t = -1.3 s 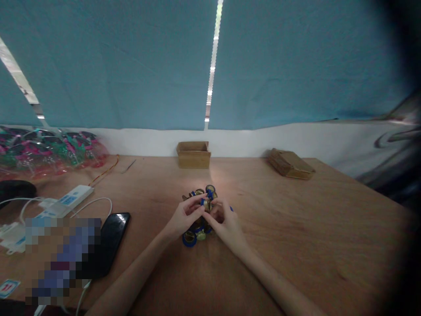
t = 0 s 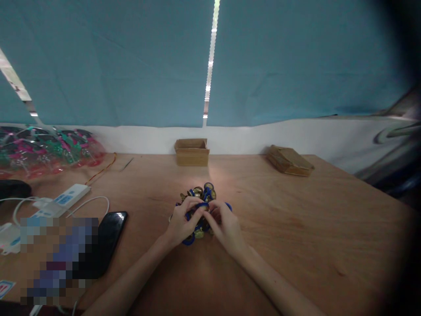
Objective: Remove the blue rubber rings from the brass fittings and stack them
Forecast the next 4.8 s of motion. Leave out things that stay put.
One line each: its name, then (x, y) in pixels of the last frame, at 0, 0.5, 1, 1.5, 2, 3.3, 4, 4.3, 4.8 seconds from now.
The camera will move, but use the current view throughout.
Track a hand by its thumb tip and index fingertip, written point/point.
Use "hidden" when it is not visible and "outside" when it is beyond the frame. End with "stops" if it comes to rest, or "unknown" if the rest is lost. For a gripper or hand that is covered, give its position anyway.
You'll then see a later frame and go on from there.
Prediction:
left hand: (203, 209)/(203, 203) (202, 209)/(202, 201) (202, 208)/(200, 203) (201, 208)/(202, 201) (199, 209)/(205, 201) (197, 208)/(195, 203) (197, 213)/(197, 209) stops

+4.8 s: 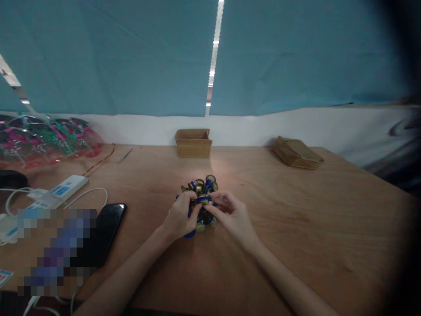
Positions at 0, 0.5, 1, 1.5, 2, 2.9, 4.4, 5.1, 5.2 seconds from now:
blue rubber ring: (204, 198) (204, 200) (203, 202) (204, 203) (205, 200) (204, 196) (202, 206) (188, 188) (181, 185)
left hand: (198, 205)/(198, 199) (197, 205)/(198, 200) (197, 205)/(198, 201) (197, 207)/(198, 204) (201, 204)/(199, 203) (202, 201)/(199, 200) (201, 200)/(200, 197) (187, 186)/(185, 185) (180, 182)/(179, 182)
right hand: (208, 205)/(212, 198) (207, 206)/(212, 200) (207, 207)/(211, 202) (208, 206)/(210, 202) (207, 205)/(213, 200) (208, 203)/(212, 199) (206, 206)/(213, 207) (210, 200)/(218, 203) (210, 200)/(219, 203)

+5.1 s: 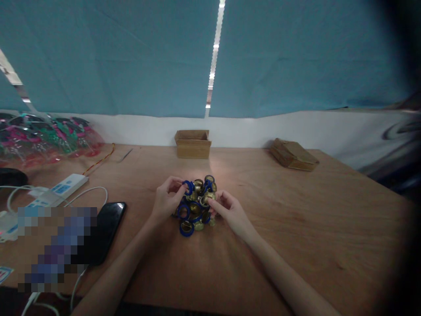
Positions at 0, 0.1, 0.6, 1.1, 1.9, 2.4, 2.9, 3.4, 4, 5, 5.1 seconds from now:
blue rubber ring: (187, 188) (181, 184) (165, 191) stops
brass fitting: (209, 199) (208, 199) (208, 200) (207, 201) (204, 204) (201, 202) (205, 204) (205, 204) (205, 204) (161, 186) (161, 191)
left hand: (187, 186)/(184, 185) (180, 182)/(178, 182) (165, 186)/(162, 184) (202, 199)/(205, 198) (204, 204)/(208, 203) (204, 204)/(208, 197) (205, 206)/(209, 202) (206, 206)/(209, 202) (207, 208)/(210, 202) (174, 188)/(168, 189) (174, 194)/(167, 195)
right hand: (209, 199)/(217, 203) (209, 199)/(217, 202) (208, 201)/(216, 203) (202, 208)/(215, 213) (202, 213)/(208, 218) (205, 208)/(207, 214) (207, 210)/(215, 220) (207, 209)/(217, 220) (208, 210)/(217, 221) (214, 199)/(212, 212) (214, 199)/(213, 213)

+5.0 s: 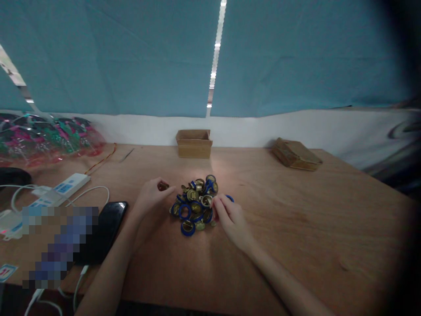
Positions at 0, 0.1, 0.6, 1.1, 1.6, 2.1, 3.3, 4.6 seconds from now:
brass fitting: (162, 186) (162, 190) (161, 199) (159, 199) (160, 204) stops
left hand: (175, 188)/(169, 189) (175, 194)/(168, 195) (167, 204)/(163, 201) (169, 202)/(164, 196) (204, 207)/(201, 209) (208, 214)/(208, 218) (204, 206)/(204, 189) (204, 204)/(202, 195)
right hand: (215, 199)/(213, 212) (215, 199)/(214, 213) (227, 187)/(227, 201) (244, 186)/(240, 188) (245, 191)/(241, 194) (244, 188)/(240, 188) (212, 200)/(211, 199) (211, 203)/(209, 195)

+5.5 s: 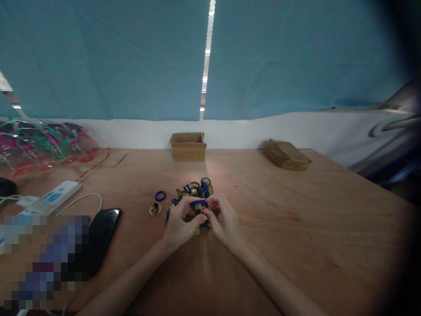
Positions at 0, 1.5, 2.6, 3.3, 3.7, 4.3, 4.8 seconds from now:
blue rubber ring: (199, 204) (196, 202) (198, 212) (160, 187) (161, 193) stops
left hand: (205, 215)/(201, 202) (197, 208)/(195, 193) (196, 206)/(196, 203) (159, 181)/(157, 185) (159, 187)/(156, 191) (163, 180)/(164, 186) (194, 197)/(197, 200)
right hand: (207, 208)/(206, 205) (208, 209)/(202, 206) (206, 204)/(209, 209) (210, 197)/(215, 203) (208, 199)/(214, 206) (206, 203)/(212, 210) (202, 218)/(200, 222)

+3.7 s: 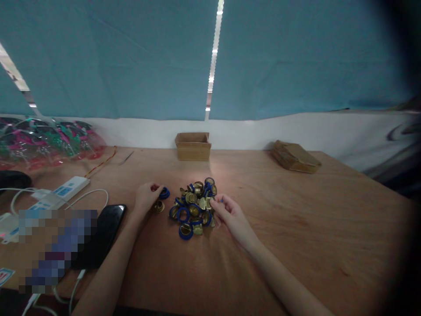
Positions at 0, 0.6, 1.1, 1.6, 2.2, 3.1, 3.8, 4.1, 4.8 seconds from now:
brass fitting: (207, 204) (209, 203) (201, 206) (200, 208) (202, 207) (198, 202) (148, 185) (146, 188) (147, 192)
left hand: (163, 185)/(160, 189) (168, 178)/(168, 184) (198, 196)/(200, 199) (204, 204)/(206, 203) (204, 205)/(205, 203) (199, 197)/(201, 199) (156, 188)/(153, 182) (154, 192)/(151, 186) (174, 187)/(174, 186)
right hand: (212, 199)/(217, 206) (210, 202)/(215, 209) (205, 217)/(203, 221) (201, 220)/(202, 223) (203, 216)/(207, 223) (212, 204)/(215, 219) (231, 189)/(234, 201) (233, 191)/(232, 198) (233, 194)/(231, 197)

